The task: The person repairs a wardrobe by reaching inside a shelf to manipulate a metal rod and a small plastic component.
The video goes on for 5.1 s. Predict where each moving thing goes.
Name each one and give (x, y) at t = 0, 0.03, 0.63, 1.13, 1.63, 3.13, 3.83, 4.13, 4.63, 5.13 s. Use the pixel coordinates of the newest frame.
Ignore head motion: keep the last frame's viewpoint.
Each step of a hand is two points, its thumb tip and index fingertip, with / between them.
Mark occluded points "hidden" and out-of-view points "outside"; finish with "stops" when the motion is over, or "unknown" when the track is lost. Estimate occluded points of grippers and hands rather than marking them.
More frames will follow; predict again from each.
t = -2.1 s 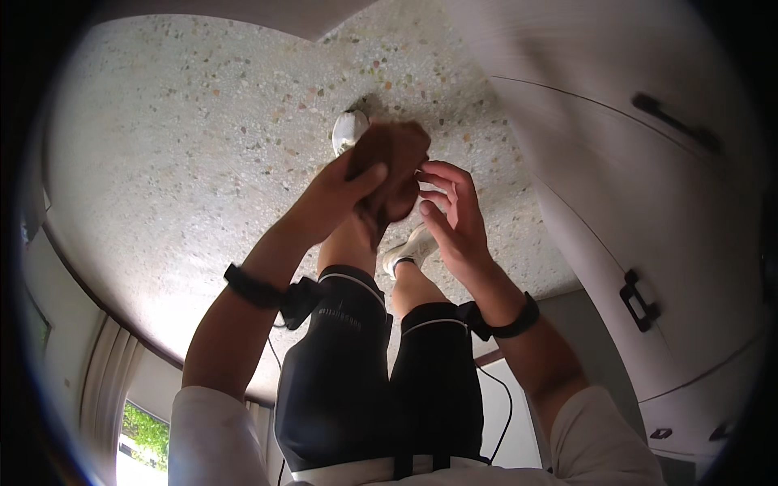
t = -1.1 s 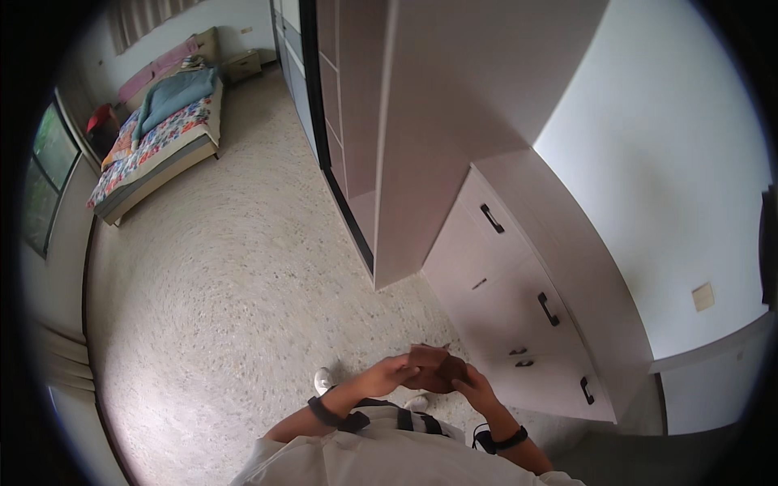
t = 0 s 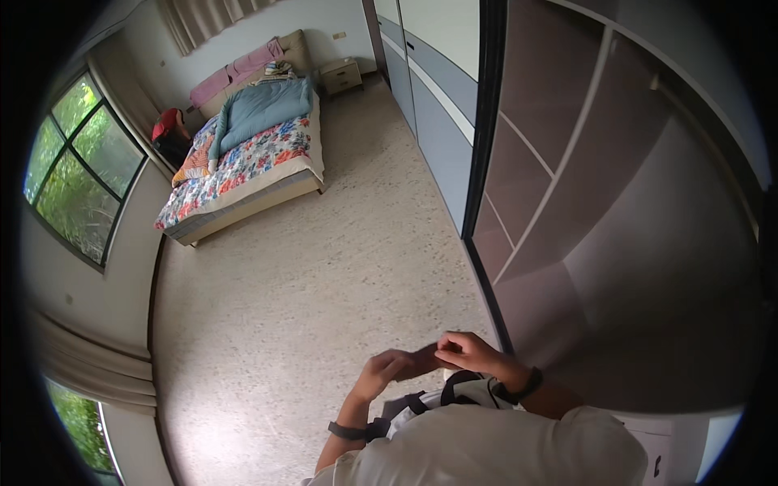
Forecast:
brown cloth: (421, 361) (415, 344) (352, 171) (327, 116) (313, 93) (330, 44) (358, 20) (365, 19) (374, 12) (374, 13)
left hand: (401, 361)/(408, 362) (396, 348)/(400, 346) (344, 179)/(350, 178) (317, 116)/(322, 115) (308, 93)/(312, 91) (328, 43)/(329, 43) (358, 20)/(360, 19) (366, 19)/(368, 19) (377, 12)/(378, 12) (375, 11)/(379, 12)
right hand: (440, 356)/(441, 356) (430, 341)/(429, 340) (360, 169)/(356, 159) (335, 114)/(337, 113) (331, 82)/(332, 82) (351, 40)/(353, 41) (358, 19)/(362, 18) (365, 18)/(368, 17) (372, 12)/(377, 11) (373, 13)/(376, 13)

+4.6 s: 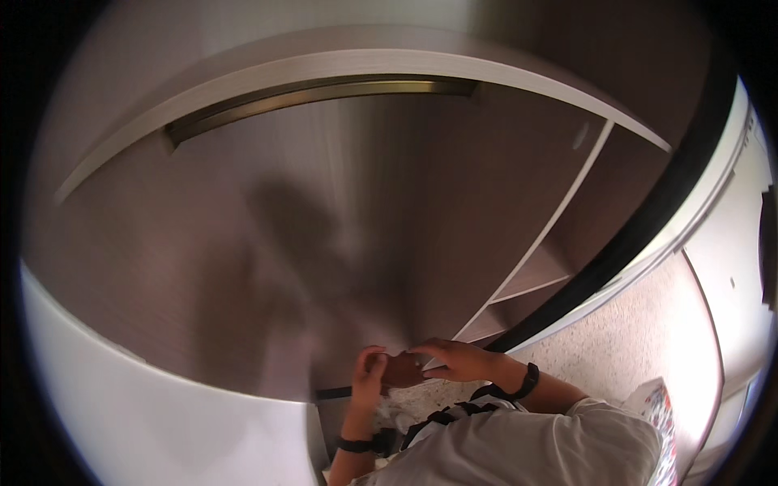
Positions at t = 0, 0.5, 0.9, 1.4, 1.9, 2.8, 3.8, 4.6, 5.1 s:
brown cloth: (402, 371) (421, 365) (423, 377) (403, 417) (409, 454) (407, 374) (544, 299) hidden hidden
left hand: (382, 356)/(383, 351) (423, 358)/(417, 344) (418, 371)/(413, 362) (385, 420)/(378, 418) (398, 460)/(392, 460) (406, 372)/(397, 363) (469, 101)/(448, 92) (470, 101)/(450, 82) (452, 79)/(438, 71)
right hand: (430, 373)/(418, 348) (437, 373)/(437, 355) (438, 374)/(436, 361) (443, 376)/(443, 370) (438, 387)/(439, 383) (413, 389)/(400, 360) (546, 314)/(555, 295) (501, 301)/(512, 272) (470, 335)/(482, 312)

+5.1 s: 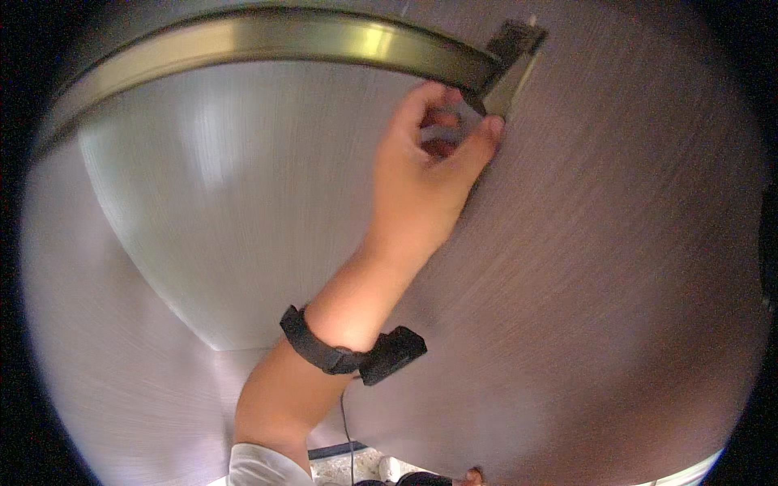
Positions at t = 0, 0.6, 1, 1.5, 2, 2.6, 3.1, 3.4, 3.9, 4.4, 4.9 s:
right hand: (442, 464)/(457, 438) outside unknown

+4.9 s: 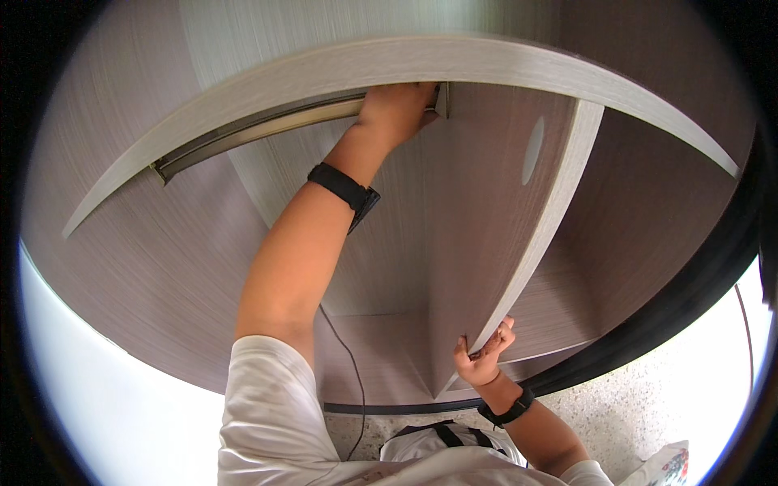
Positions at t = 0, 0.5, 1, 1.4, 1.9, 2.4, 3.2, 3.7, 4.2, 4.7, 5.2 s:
left hand: (431, 111)/(433, 66) (434, 112)/(434, 68) (438, 114)/(436, 64) (439, 113)/(437, 61) (432, 123)/(423, 70) (257, 168)/(257, 163) (175, 173)/(185, 167) (177, 170)/(183, 165) (177, 168)/(183, 165) stops
right hand: (459, 342)/(488, 309) (460, 342)/(489, 309) (460, 344)/(489, 311) (460, 344)/(488, 312) (461, 343)/(490, 313) (477, 333)/(512, 319) (500, 325)/(533, 307) stops

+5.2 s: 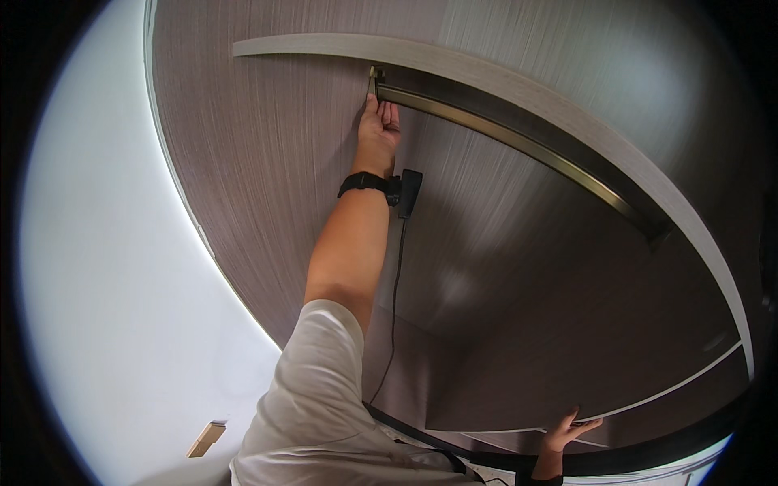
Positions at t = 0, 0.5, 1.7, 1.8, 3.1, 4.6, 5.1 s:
left hand: (369, 92)/(378, 95) (369, 94)/(377, 95) (368, 94)/(374, 95) (368, 94)/(374, 95) (382, 107)/(372, 90) (365, 95)/(367, 78) (366, 97)/(366, 83)

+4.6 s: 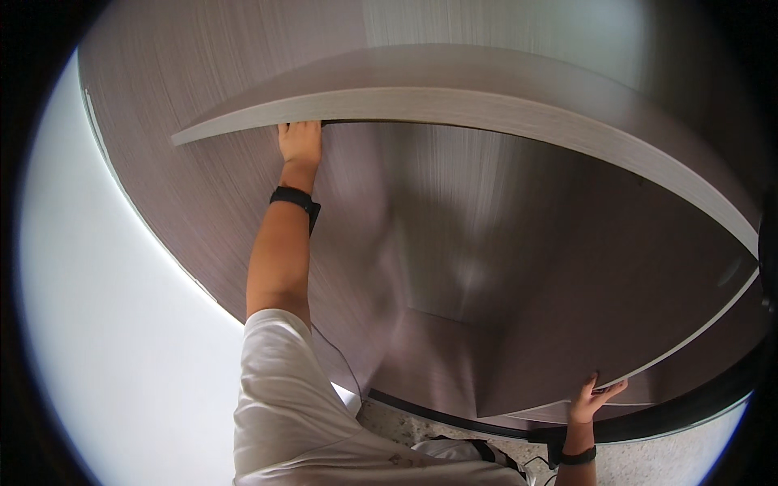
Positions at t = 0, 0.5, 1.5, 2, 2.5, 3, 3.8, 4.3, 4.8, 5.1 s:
brown cloth: hidden hidden hidden (488, 452) outside outside (620, 396) (636, 379) stops
small L-shaped hardware piece: hidden hidden hidden hidden hidden hidden hidden hidden (596, 371) (628, 419)
left hand: (313, 124)/(310, 108) (314, 126)/(311, 113) (424, 313)/(413, 289) (484, 465)/(487, 452) outside outside (552, 463)/(560, 443) (524, 483)/(529, 470) (505, 465)/(512, 456) (606, 441)/(613, 423)
right hand: (595, 373)/(620, 366) (594, 373)/(620, 365) (592, 369)/(619, 360) (501, 460)/(500, 447) (443, 484)/(435, 476) (437, 476)/(438, 470) (618, 396)/(631, 374) (580, 373)/(581, 354) (598, 377)/(602, 362) (624, 434)/(637, 434)

